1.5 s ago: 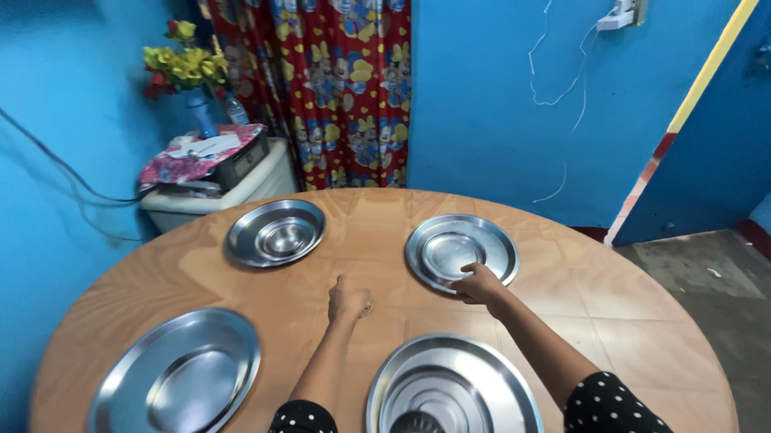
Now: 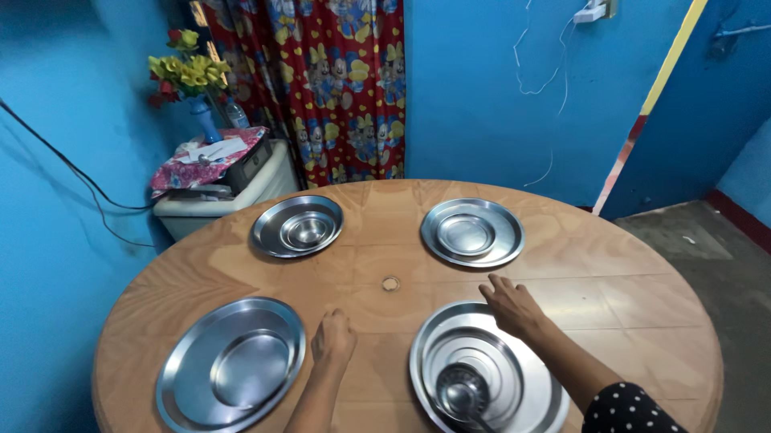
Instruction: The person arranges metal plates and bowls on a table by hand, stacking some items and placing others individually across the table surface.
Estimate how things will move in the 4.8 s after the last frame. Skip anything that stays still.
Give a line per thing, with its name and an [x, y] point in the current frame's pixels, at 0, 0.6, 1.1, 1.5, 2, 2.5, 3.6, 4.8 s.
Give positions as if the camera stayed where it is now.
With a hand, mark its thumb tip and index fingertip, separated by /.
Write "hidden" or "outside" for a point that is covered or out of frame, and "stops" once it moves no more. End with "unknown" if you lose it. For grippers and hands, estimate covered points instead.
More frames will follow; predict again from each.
left hand: [349, 325]/[342, 322] [447, 340]/[429, 312] [488, 348]/[450, 307] [424, 359]/[378, 330] [391, 374]/[353, 347] [432, 347]/[396, 320] [408, 374]/[363, 346] [409, 381]/[369, 348]
right hand: [496, 307]/[484, 286] [573, 317]/[559, 270] [580, 317]/[576, 260] [578, 294]/[578, 246] [536, 291]/[535, 248] [601, 287]/[600, 244] [575, 297]/[572, 251] [573, 300]/[572, 252]

